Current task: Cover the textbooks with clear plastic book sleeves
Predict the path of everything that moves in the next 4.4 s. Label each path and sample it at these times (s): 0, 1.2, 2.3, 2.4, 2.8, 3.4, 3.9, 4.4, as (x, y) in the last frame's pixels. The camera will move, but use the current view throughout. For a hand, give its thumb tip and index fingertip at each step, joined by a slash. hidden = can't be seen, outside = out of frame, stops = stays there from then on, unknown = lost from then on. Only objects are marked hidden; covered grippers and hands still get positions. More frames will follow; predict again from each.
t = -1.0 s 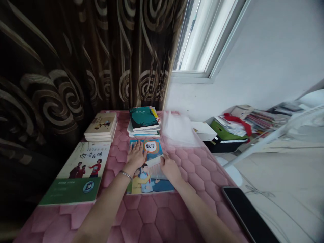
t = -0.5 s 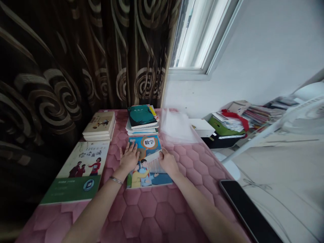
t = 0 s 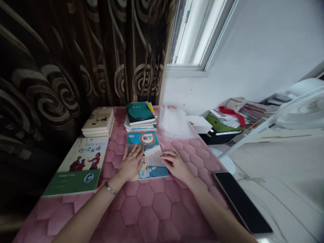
left hand: (142, 158)/(144, 149) (129, 164)/(131, 160) (128, 165)/(133, 166) (128, 165)/(132, 165) (128, 171)/(133, 166) (131, 172)/(135, 174) (139, 181)/(140, 178) (133, 180)/(134, 178)
right hand: (164, 159)/(159, 158) (165, 162)/(161, 162) (161, 163)/(158, 158) (161, 163)/(158, 158) (163, 162)/(159, 159) (163, 161)/(159, 160) (143, 180)/(143, 179) (155, 178)/(155, 177)

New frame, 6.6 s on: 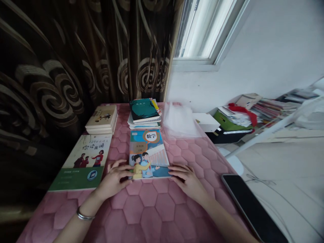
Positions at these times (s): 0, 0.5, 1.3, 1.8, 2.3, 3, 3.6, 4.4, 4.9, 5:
blue math textbook: (147, 153) (147, 152) (146, 154) (141, 154) (148, 145) (145, 145) (145, 145) (149, 145) stops
left hand: (130, 180)/(135, 175) (128, 181)/(133, 171) (128, 166)/(128, 161) (123, 146)/(121, 140) (133, 134)/(130, 129) (122, 154)/(124, 152) (120, 156)/(122, 154) (122, 155)/(126, 154) (134, 158)/(137, 157) (140, 161)/(142, 159)
right hand: (172, 175)/(168, 174) (173, 176)/(167, 175) (150, 136)/(148, 132) (158, 141)/(163, 145) (168, 145)/(169, 151) (168, 145)/(170, 152) (167, 144)/(167, 149) (172, 146)/(171, 149) (159, 152)/(158, 153) (150, 158)/(150, 159)

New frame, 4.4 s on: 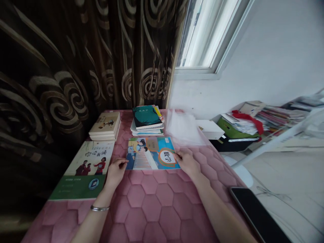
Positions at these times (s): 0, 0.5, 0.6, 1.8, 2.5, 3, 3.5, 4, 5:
left hand: (125, 163)/(128, 162) (137, 167)/(140, 165) (143, 169)/(145, 167) (120, 172)/(128, 167) (125, 169)/(128, 164) (123, 166)/(127, 162) (149, 169)/(153, 165) (133, 169)/(138, 160) (123, 171)/(128, 153)
right hand: (176, 154)/(175, 157) (162, 160)/(161, 161) (154, 167)/(153, 167) (176, 167)/(171, 167) (179, 165)/(175, 162) (181, 164)/(176, 163) (153, 168)/(153, 169) (168, 168)/(166, 164) (184, 167)/(177, 160)

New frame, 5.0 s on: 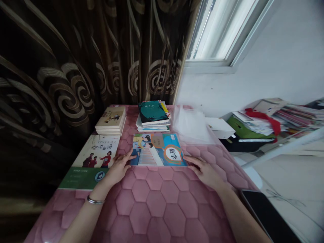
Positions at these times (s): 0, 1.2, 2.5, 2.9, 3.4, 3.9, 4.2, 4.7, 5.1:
blue math textbook: (157, 148) (154, 150) (156, 154) stops
left hand: (128, 165)/(133, 148) (150, 164)/(155, 160) (137, 149)/(141, 147) (141, 156)/(144, 149) (141, 157)/(144, 150) (141, 172)/(150, 166) (138, 174)/(145, 175) (152, 183)/(153, 174) (143, 180)/(146, 173)
right hand: (190, 165)/(183, 158) (160, 137)/(160, 137) (177, 158)/(169, 148) (170, 159)/(164, 152) (168, 165)/(162, 156) (168, 166)/(162, 156) (168, 167)/(163, 159) (157, 181)/(156, 174) (166, 181)/(164, 176)

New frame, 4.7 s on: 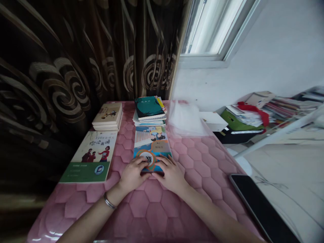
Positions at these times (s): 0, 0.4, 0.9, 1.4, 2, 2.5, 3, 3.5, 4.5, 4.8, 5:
blue math textbook: (152, 148) (152, 147) (152, 147) (152, 147) (152, 148) (153, 146) (153, 147) (152, 147) (150, 141) stops
left hand: (149, 173)/(150, 165) (141, 172)/(144, 165) (132, 171)/(134, 154) (131, 172)/(134, 154) (150, 176)/(150, 162) (141, 172)/(144, 160) (132, 171)/(136, 158) unknown
right hand: (154, 172)/(153, 165) (162, 171)/(160, 166) (174, 172)/(168, 165) (176, 171)/(168, 165) (156, 174)/(155, 165) (164, 171)/(162, 165) (175, 171)/(166, 165) (169, 158)/(165, 156) (172, 138)/(170, 140) (171, 137)/(169, 138) (171, 137)/(169, 137)

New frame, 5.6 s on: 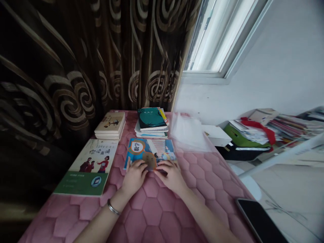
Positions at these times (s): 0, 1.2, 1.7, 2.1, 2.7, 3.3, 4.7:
blue math textbook: (151, 154) (151, 154) (151, 154) (152, 154) (151, 154) (151, 154) (152, 170)
left hand: (145, 170)/(149, 168) (127, 170)/(136, 157) (140, 173)/(146, 168) (143, 171)/(146, 167) (126, 169)/(131, 166) (126, 172)/(133, 167) (125, 166)/(132, 163)
right hand: (157, 170)/(156, 170) (176, 170)/(169, 170) (168, 173)/(163, 170) (151, 170)/(154, 169) (177, 169)/(173, 168) (180, 170)/(174, 169) (159, 151)/(162, 155)

